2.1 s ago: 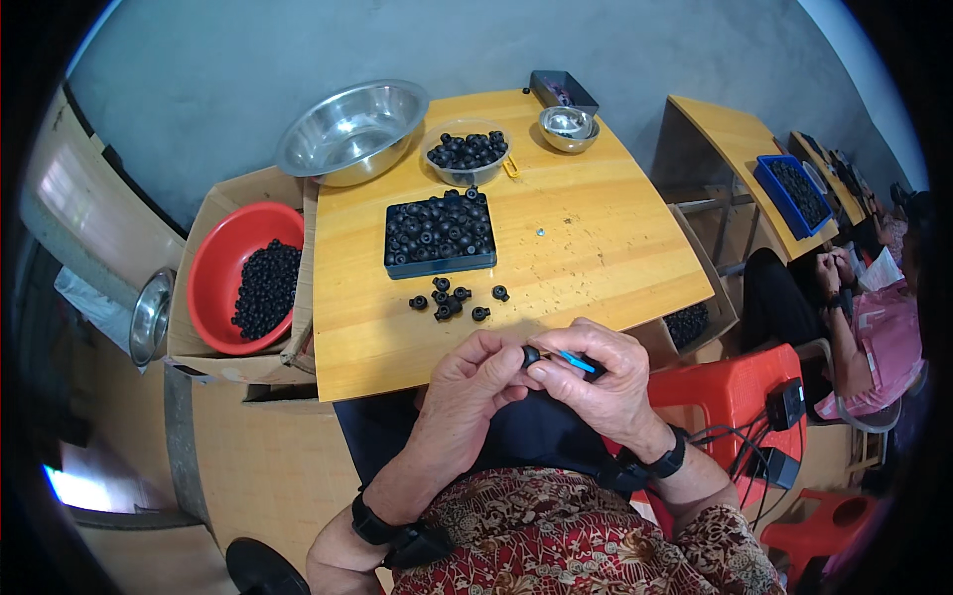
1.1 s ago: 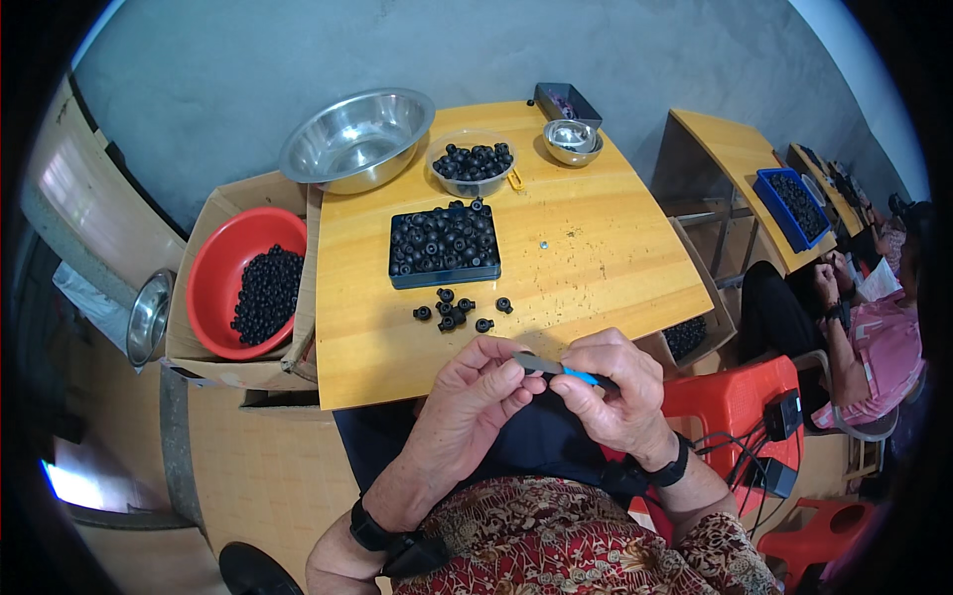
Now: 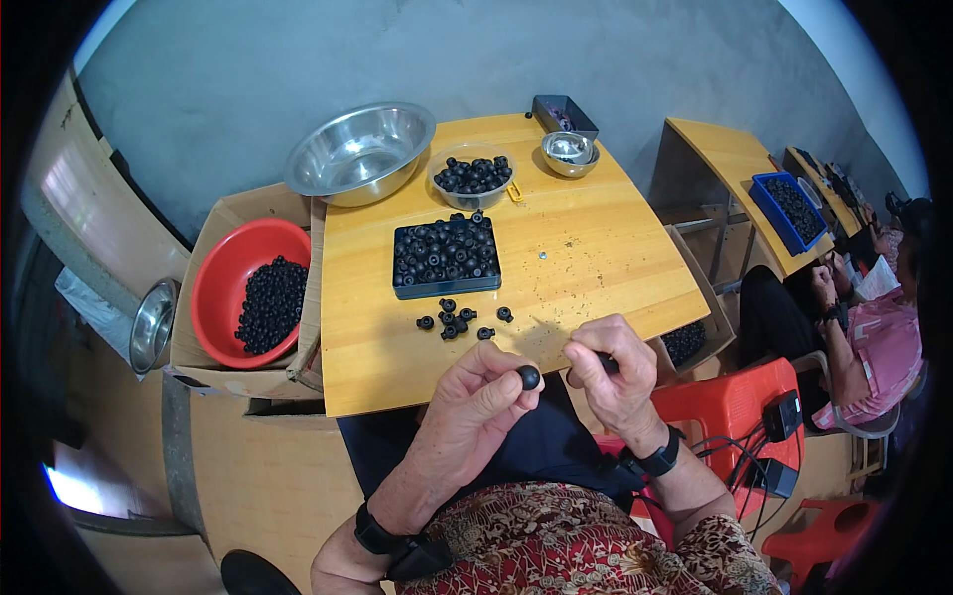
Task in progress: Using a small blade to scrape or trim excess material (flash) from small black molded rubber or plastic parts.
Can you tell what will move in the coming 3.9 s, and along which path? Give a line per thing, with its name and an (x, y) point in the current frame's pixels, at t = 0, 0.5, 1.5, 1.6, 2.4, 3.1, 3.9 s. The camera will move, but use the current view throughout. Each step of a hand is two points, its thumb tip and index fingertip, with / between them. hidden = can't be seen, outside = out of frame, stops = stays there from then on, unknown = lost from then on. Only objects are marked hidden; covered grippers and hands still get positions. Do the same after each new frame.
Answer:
small knife with blue handle: (587, 353) (566, 386) (571, 399) (576, 391) (569, 377) (573, 372) (559, 382)
left hand: (512, 374)/(515, 369) (520, 375)/(523, 365) (517, 379)/(519, 370) (516, 376)/(519, 368) (521, 375)/(524, 367) (531, 378)/(529, 362) (522, 370)/(519, 363)
right hand: (574, 344)/(584, 340) (540, 395)/(550, 357) (554, 393)/(557, 374) (555, 390)/(559, 370) (546, 389)/(548, 356) (553, 385)/(552, 367) (551, 383)/(550, 364)

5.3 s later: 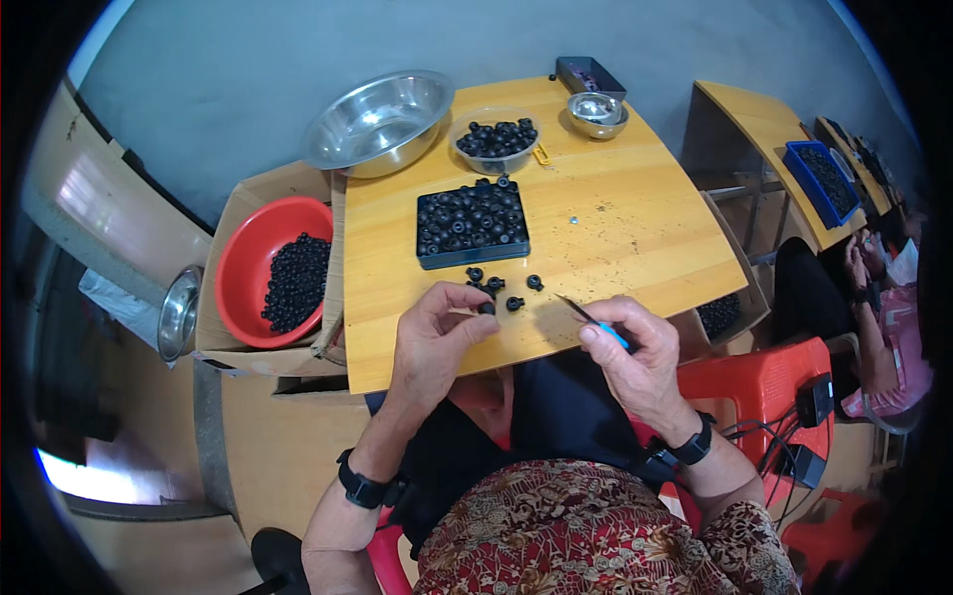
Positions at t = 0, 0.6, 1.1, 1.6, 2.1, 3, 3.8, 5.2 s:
small knife with blue handle: (603, 327) (610, 345) (618, 356) (610, 369) (627, 357) (593, 347) (637, 326) (602, 341)
black molded knob part: (485, 309) (567, 337) (590, 330) (586, 335) (581, 333) (575, 333) (575, 333) (574, 323)
left hand: (493, 324)/(484, 301) (558, 343)/(557, 317) (573, 343)/(576, 319) (581, 350)/(580, 320) (571, 341)/(565, 317) (557, 346)/(563, 330) (560, 332)/(568, 325) (559, 337)/(565, 312)
right hand: (583, 335)/(583, 320) (581, 355)/(584, 323) (600, 355)/(601, 320) (602, 365)/(599, 333) (599, 365)/(618, 339) (590, 357)/(604, 331) (613, 332)/(630, 308) (599, 352)/(612, 320)

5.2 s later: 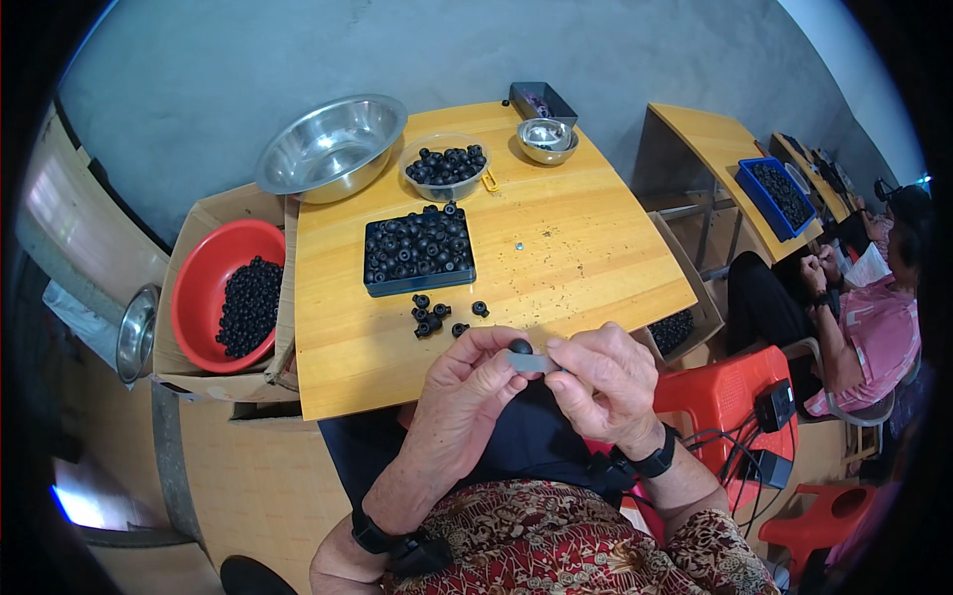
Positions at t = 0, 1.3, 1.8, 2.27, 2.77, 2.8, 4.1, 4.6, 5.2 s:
small knife with blue handle: (548, 364) (542, 359) (550, 389) (550, 387) (550, 383) (550, 383) (562, 365) (580, 348) (587, 341)
black molded knob part: (460, 329) (460, 329) (460, 329) (460, 329) (460, 329) (460, 329) (460, 329) (460, 329) (488, 333)
left hand: (505, 362)/(511, 338) (504, 358)/(507, 343) (507, 359)/(513, 352) (508, 358)/(513, 354) (508, 361)/(512, 351) (508, 362)/(511, 351) (367, 280)/(367, 274) (384, 308)/(386, 293) (467, 342)/(469, 327)
right hand: (546, 375)/(557, 344) (540, 371)/(551, 342) (540, 377)/(538, 347) (541, 376)/(539, 349) (538, 376)/(540, 355) (538, 376)/(541, 356) (546, 363)/(549, 353) (552, 349)/(558, 336) (558, 343)/(564, 327)

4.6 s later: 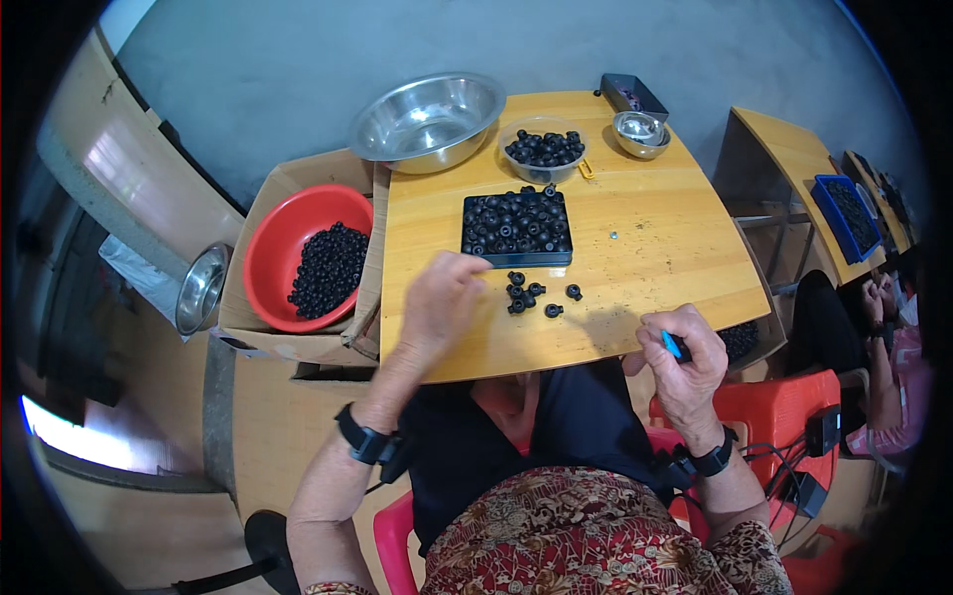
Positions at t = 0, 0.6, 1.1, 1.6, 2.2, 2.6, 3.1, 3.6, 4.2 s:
small knife with blue handle: (667, 341) (675, 334) (652, 339) (643, 366) (634, 383) (641, 373) (634, 356) (620, 350) (655, 314)
black molded knob part: (552, 309) (584, 316) (618, 322) (627, 342) (619, 344) (615, 340) (616, 340) (609, 339) (603, 331)
left hand: (475, 282)/(479, 267) (554, 325)/(557, 309) (604, 322)/(607, 313) (609, 344)/(615, 332) (608, 349)/(614, 334) (604, 342)/(605, 329) (600, 353)/(601, 335) (590, 349)/(594, 331) (592, 344)/(591, 328)
right hand: (640, 339)/(648, 326) (647, 333)/(656, 318) (623, 344)/(637, 313) (628, 364)/(637, 329) (625, 368)/(632, 347) (613, 380)/(642, 358) (621, 367)/(642, 345) (618, 363)/(635, 342) (646, 320)/(659, 312)

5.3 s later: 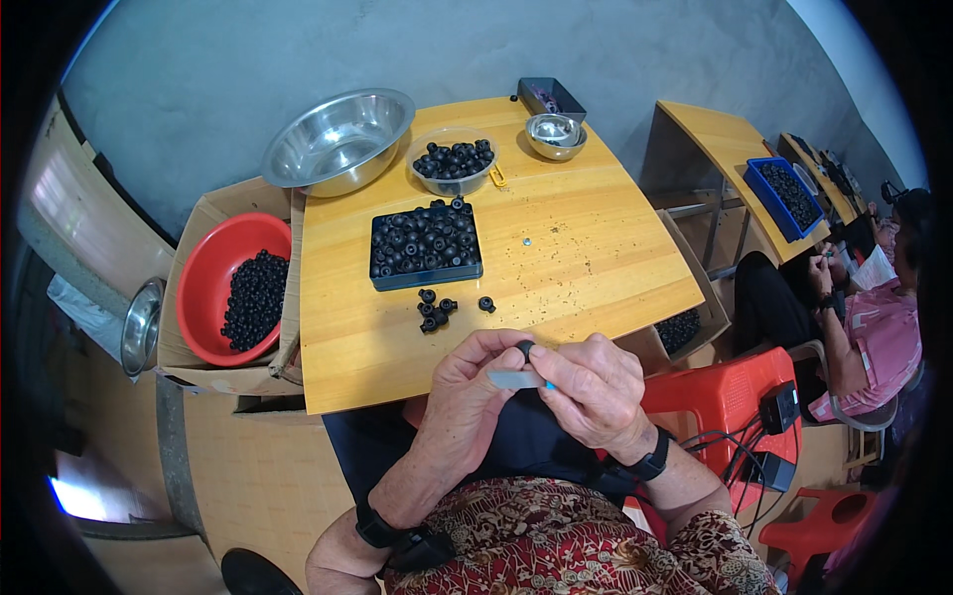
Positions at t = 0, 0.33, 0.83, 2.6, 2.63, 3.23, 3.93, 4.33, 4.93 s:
small knife with blue handle: (541, 382) (542, 373) (553, 369) (580, 346) (578, 347) (549, 358) (544, 364) (545, 361) (541, 368)
left hand: (513, 352)/(522, 337) (511, 352)/(517, 337) (515, 354)/(514, 336) (503, 357)/(507, 338) stops
right hand: (541, 374)/(538, 349) (540, 371)/(540, 342) (541, 367)/(544, 342) (557, 356)/(571, 331) (560, 356)/(575, 332) (541, 370)/(558, 350) (540, 373)/(558, 352) (538, 372)/(556, 352) (534, 373)/(535, 342)

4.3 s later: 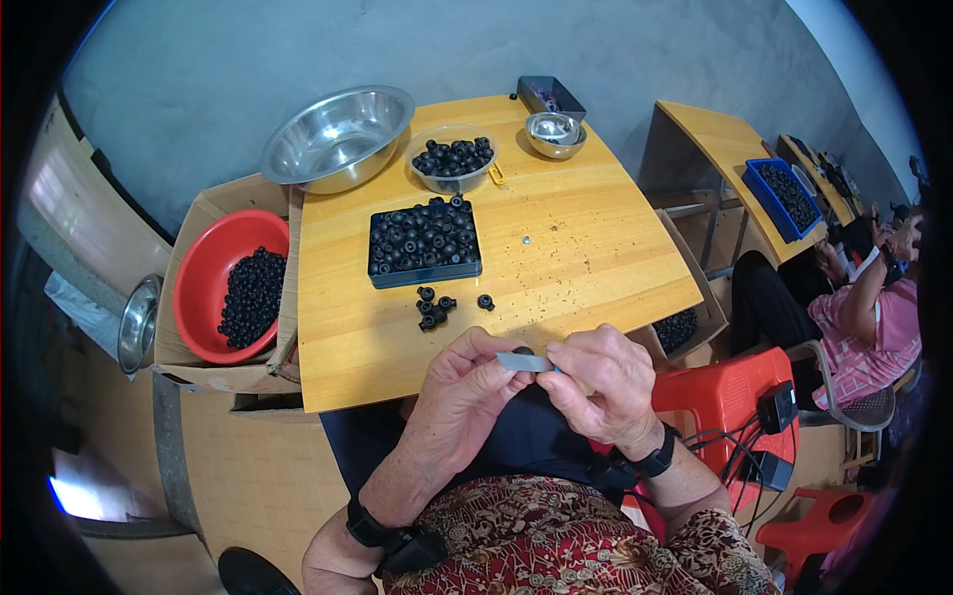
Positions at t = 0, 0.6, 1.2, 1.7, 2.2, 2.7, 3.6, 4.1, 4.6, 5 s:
small knife with blue handle: (545, 364) (541, 372) (543, 390) (538, 375) (541, 377) (567, 354) (628, 307) (557, 340) (553, 355) (545, 370)
black molded knob part: (523, 353) (522, 352) (515, 348) (525, 352) (525, 350) (245, 255) hidden hidden hidden hidden
black molded knob part: (485, 302) (485, 302) (485, 302) (485, 302) (485, 302) (485, 302) (478, 303) (525, 334) (524, 343) (521, 348)
left hand: (504, 367)/(508, 352) (509, 360)/(510, 346) (500, 351)/(506, 346) (507, 362)/(508, 350) (508, 352)/(509, 349) (240, 257)/(231, 242) (479, 321)/(488, 307) (515, 337)/(513, 322) (513, 354)/(518, 335) (512, 358)/(513, 338)
right hand: (538, 376)/(556, 355) (534, 377)/(535, 345) (533, 379)/(535, 358) (540, 377)/(536, 338) (539, 374)/(537, 346) (552, 351)/(555, 340) (610, 305)/(589, 289) (529, 353)/(543, 323) (536, 362)/(540, 334) (540, 373)/(537, 343)

